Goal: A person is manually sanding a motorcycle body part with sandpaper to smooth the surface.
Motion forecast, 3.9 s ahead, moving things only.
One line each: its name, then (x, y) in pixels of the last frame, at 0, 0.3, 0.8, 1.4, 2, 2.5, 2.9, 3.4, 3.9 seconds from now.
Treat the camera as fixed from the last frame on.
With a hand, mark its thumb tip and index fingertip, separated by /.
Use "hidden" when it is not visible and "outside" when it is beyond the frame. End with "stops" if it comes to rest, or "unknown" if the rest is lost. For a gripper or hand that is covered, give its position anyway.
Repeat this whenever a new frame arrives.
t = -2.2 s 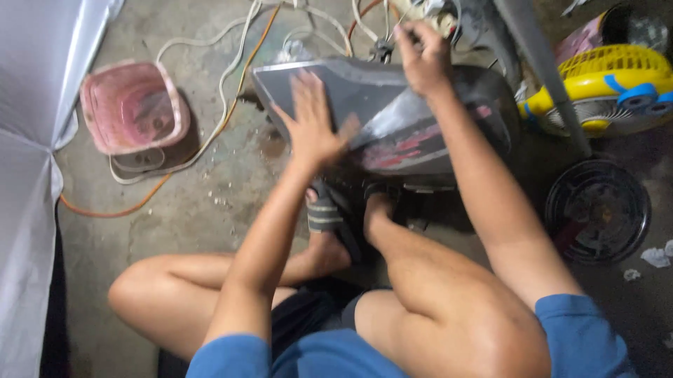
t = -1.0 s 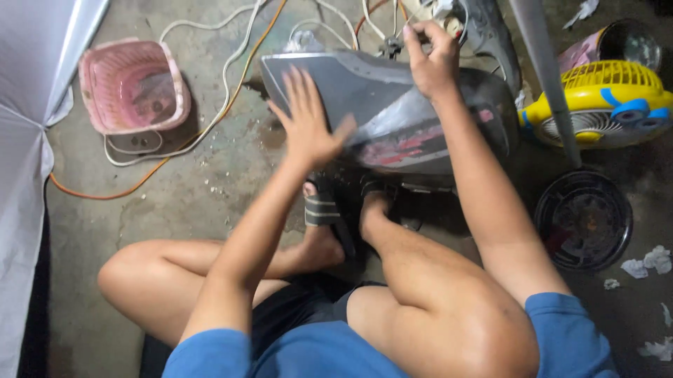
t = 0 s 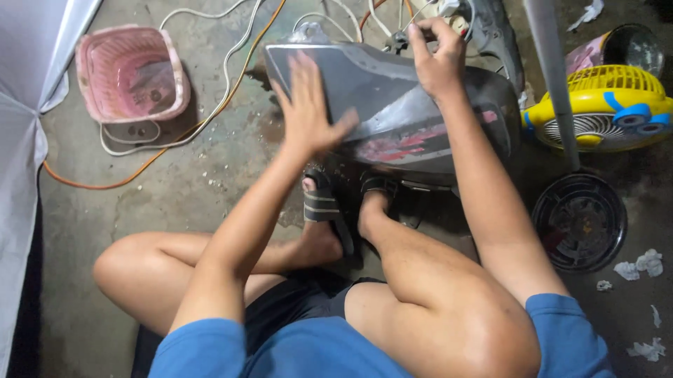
small gray piece of sandpaper: (304, 66) hidden hidden hidden hidden hidden (294, 82) (327, 87) (375, 111)
left hand: (357, 113)/(313, 63) (340, 90)/(290, 51) (332, 110)/(304, 61) (320, 92)/(285, 50) (318, 88)/(285, 48) (326, 114)/(289, 79) (333, 112)/(298, 77) (372, 132)/(332, 83) (401, 174)/(386, 113)

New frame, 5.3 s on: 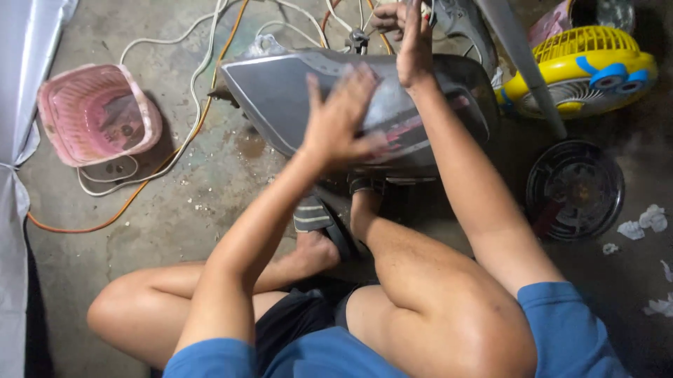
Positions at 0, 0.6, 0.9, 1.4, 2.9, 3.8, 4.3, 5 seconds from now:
small gray piece of sandpaper: (357, 80) (355, 67) (368, 66) (366, 62) (371, 90) (345, 103) (300, 74) (318, 84)
left hand: (389, 139)/(374, 76) (400, 125)/(372, 64) (407, 129)/(380, 61) (409, 124)/(379, 56) (407, 156)/(382, 87) (384, 166)/(355, 103) (338, 112)/(312, 67) (367, 134)/(331, 79)

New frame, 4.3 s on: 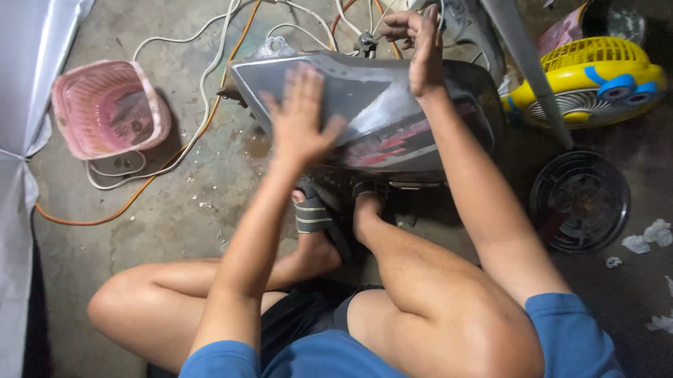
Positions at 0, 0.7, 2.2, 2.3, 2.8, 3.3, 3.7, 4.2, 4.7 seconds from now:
small gray piece of sandpaper: (305, 78) (322, 88) (315, 125) (268, 89) (268, 83) (264, 79) (291, 104) (282, 91) (291, 97)
left hand: (341, 117)/(317, 71) (369, 138)/(335, 84) (355, 167)/(325, 120) (317, 117)/(275, 81) (319, 105)/(274, 73) (316, 98)/(268, 69) (346, 138)/(297, 98) (335, 119)/(286, 83) (342, 128)/(296, 91)
right hand: (433, 16)/(382, 19) (425, 14)/(379, 20) (421, 13)/(379, 22) (422, 11)/(380, 20) (421, 11)/(378, 17) (419, 11)/(377, 18) (419, 12)/(377, 20) (415, 13)/(380, 23) (406, 16)/(380, 29)

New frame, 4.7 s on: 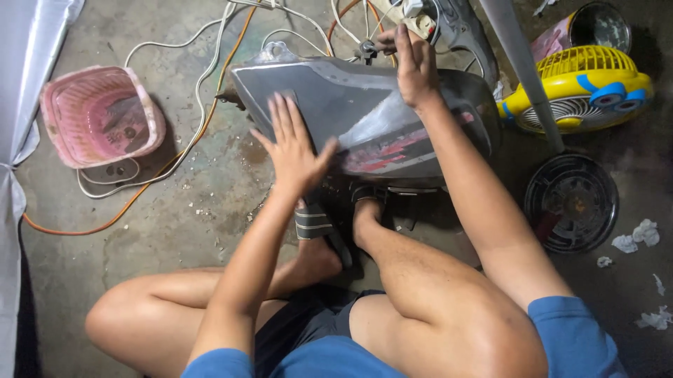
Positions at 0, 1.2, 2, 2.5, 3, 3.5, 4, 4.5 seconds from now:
small gray piece of sandpaper: (284, 106) hidden (274, 116) (283, 114) (287, 112) (292, 128) (302, 130) (306, 126)
left hand: (337, 138)/(289, 100) (301, 80)/(246, 58) (327, 145)/(280, 112) (334, 142)/(289, 110) (337, 143)/(294, 106) (341, 160)/(297, 124) (349, 163)/(307, 127) (354, 159)/(312, 122)
right hand: (403, 30)/(374, 41) (392, 29)/(370, 37) (388, 28)/(369, 38) (394, 27)/(372, 37) stops

